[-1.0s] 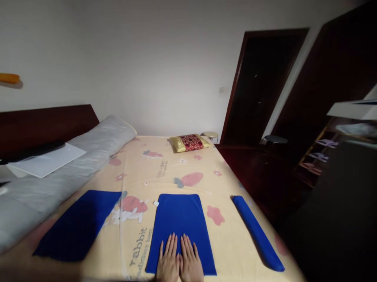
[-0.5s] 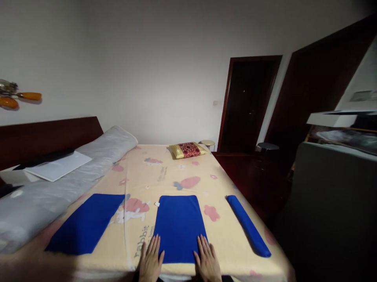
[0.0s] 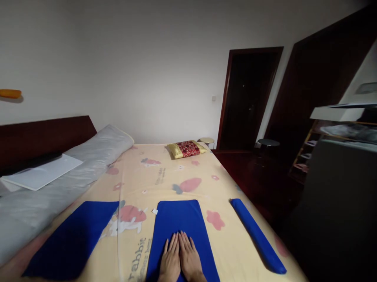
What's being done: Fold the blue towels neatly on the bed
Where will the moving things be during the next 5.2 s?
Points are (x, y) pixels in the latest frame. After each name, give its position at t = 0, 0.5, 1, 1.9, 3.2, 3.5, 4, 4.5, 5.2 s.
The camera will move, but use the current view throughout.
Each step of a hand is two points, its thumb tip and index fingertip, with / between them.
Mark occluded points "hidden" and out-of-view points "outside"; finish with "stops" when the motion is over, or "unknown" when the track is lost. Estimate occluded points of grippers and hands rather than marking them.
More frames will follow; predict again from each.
blue towel: (181, 239) (181, 239) (181, 239) (181, 239) (180, 234) (180, 230) (180, 232) (181, 240) (181, 238)
left hand: (177, 252)/(182, 236) (177, 221)/(177, 209) (167, 210)/(166, 200) (158, 268)/(167, 250) (143, 272)/(150, 268) (146, 259)/(146, 258) (145, 270)/(145, 267) unknown
right hand: (180, 250)/(177, 234) (181, 223)/(182, 212) (191, 210)/(193, 202) (208, 264)/(200, 247) (217, 262)/(212, 263) (218, 255)/(212, 254) (219, 264)/(215, 263) (222, 278)/(217, 279) (219, 267)/(212, 265)

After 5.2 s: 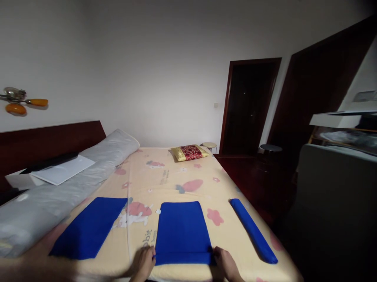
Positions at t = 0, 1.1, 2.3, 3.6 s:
left hand: (150, 260)/(156, 257) (151, 262)/(157, 254) (154, 270)/(167, 259) (153, 263)/(159, 256)
right hand: (218, 258)/(212, 256) (196, 275)/(185, 265) (215, 270)/(205, 257) (220, 262)/(212, 250)

